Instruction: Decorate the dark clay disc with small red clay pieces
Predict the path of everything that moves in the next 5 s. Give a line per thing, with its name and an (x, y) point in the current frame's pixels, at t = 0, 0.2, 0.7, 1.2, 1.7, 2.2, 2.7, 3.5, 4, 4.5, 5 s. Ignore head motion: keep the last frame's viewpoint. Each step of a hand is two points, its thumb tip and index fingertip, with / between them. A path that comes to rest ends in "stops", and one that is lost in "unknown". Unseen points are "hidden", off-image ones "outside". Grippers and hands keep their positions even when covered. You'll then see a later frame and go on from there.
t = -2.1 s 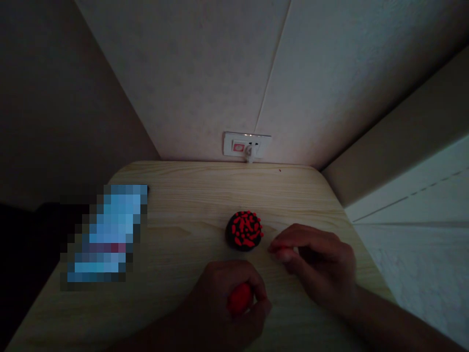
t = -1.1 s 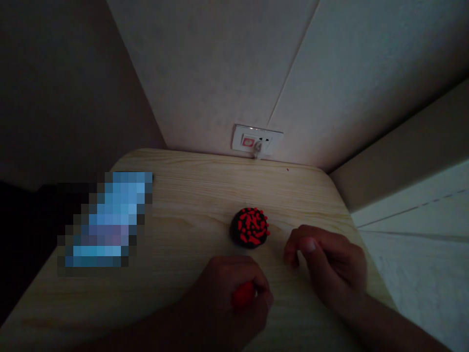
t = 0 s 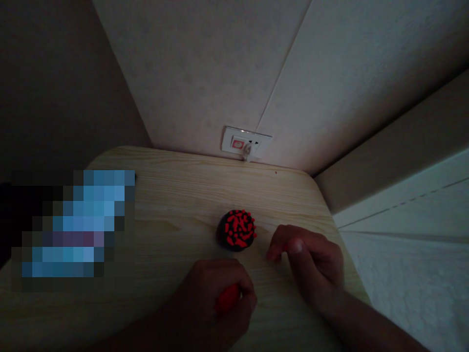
red clay lump: (228, 298) (228, 299) (227, 299) (228, 299) (230, 299) (233, 301) (234, 303) stops
small red clay piece: hidden (263, 251) (264, 249) (266, 246) (267, 244) (246, 218) (229, 196) (224, 214) (229, 209) (233, 203) (239, 196)
left hand: (246, 293)/(248, 313) (248, 294)/(247, 311) (248, 295)/(247, 314) (247, 293)/(246, 313) (250, 299)/(249, 316) (251, 300)/(250, 317) (251, 306)/(252, 318) (251, 305)/(255, 316) stops
right hand: (286, 241)/(269, 262) (263, 253)/(264, 252) (280, 253)/(269, 271) (274, 251)/(264, 246) (274, 244)/(274, 242) (256, 197)/(263, 219) (231, 198)/(227, 197) (230, 212)/(222, 217) (235, 190)/(243, 211) (240, 187)/(241, 196) (238, 198)/(240, 191)

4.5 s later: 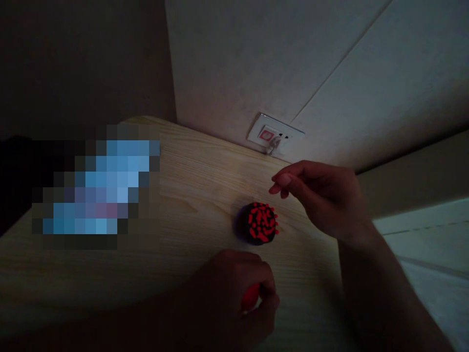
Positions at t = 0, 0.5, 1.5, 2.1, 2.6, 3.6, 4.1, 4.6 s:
small red clay piece: (266, 194) (275, 188) (254, 197) (250, 205) (249, 206) (255, 200) hidden hidden
right hand: (278, 178)/(274, 188) (273, 189)/(277, 182) (256, 196)/(254, 198) (256, 203)/(247, 206) (257, 207)/(246, 208) (261, 202)/(252, 202) (256, 207)/(251, 209) (258, 208)/(250, 210)

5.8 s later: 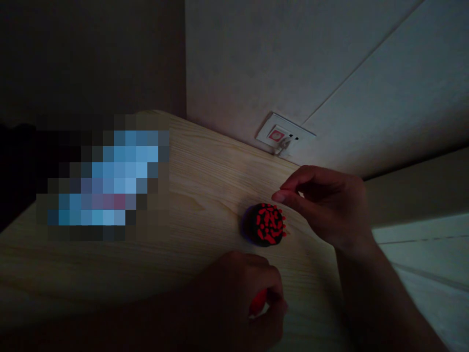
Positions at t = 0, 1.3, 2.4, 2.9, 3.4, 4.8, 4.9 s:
small red clay piece: (277, 193) (271, 189) (274, 200) (273, 188) (264, 191) (259, 208) (259, 208)
right hand: (270, 195)/(280, 193) (274, 192)/(267, 187) (267, 205)/(278, 204) (273, 191)/(268, 192) (271, 192)/(261, 193) (266, 208)/(255, 208) (266, 208)/(255, 209)

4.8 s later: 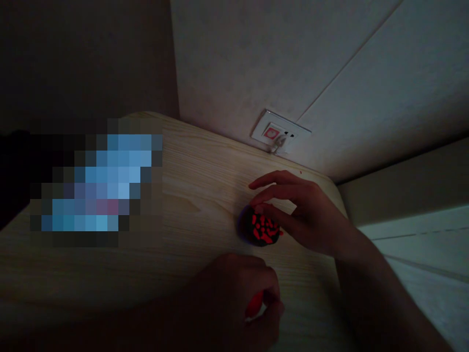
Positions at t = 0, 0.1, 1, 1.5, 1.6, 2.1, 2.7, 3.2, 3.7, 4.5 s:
red clay lump: (254, 304) (254, 304) (254, 304) (254, 305) (254, 305) (255, 305) (253, 300) (246, 282) (252, 306) (245, 311)
left hand: (271, 310)/(274, 323) (272, 307)/(274, 319) (273, 305)/(273, 317) (275, 304)/(275, 316) (275, 308)/(276, 320) (274, 310)/(276, 322) (275, 306)/(278, 313) (308, 292)/(280, 308) (307, 322)/(286, 333) (275, 313)/(275, 331)
right hand: (262, 207)/(250, 208) (262, 208)/(250, 209) (260, 209)/(251, 210) (262, 204)/(253, 204) (262, 207)/(254, 208) (260, 207)/(253, 211) (279, 193)/(274, 184) (282, 317)/(284, 304) (326, 239)/(326, 228) (329, 218)/(312, 253)

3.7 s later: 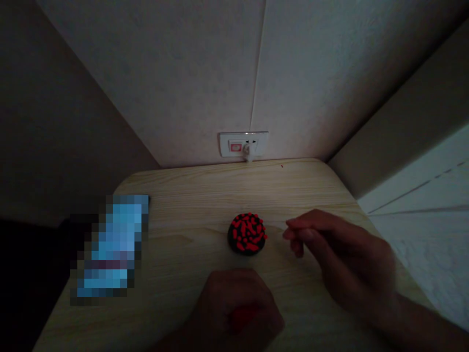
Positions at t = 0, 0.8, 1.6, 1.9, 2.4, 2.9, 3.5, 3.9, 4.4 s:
small red clay piece: (292, 229) hidden (281, 231) (283, 229) (279, 225) (276, 219) (276, 222) (275, 225) (272, 233)
left hand: (290, 320)/(286, 336) (275, 318)/(281, 337) (270, 316)/(280, 328) (271, 317)/(279, 331) (271, 318)/(278, 333) (272, 318)/(280, 328) (271, 318)/(278, 330) stops
right hand: (297, 231)/(285, 225) (292, 211)/(296, 248) (278, 232)/(283, 234) (284, 228)/(279, 238) (282, 227)/(275, 230) (283, 227)/(272, 221) (276, 235)/(283, 247) (277, 229)/(274, 227) (275, 237)/(274, 235)

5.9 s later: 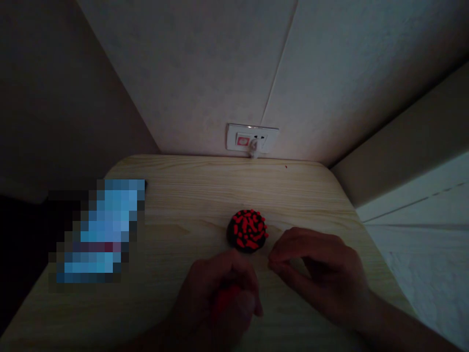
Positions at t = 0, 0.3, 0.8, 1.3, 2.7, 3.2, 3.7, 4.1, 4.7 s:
red clay lump: (227, 304) (240, 293) (256, 314) (262, 331) stops
small red clay piece: (270, 260) (272, 258) (275, 256) (271, 250) (263, 245) stops
left hand: (255, 294)/(256, 301) (252, 307)/(257, 273) outside/(280, 297) outside/(285, 330) outside/(285, 339) outside/(284, 337) outside/(284, 322) outside/(284, 331) outside/(284, 329)
right hand: (274, 267)/(271, 268) (276, 260)/(275, 263) (275, 261)/(276, 260) (274, 251)/(275, 254) (267, 249)/(261, 248) (272, 249)/(260, 245) (270, 246)/(265, 249) (271, 248)/(265, 249) (275, 251)/(266, 252)

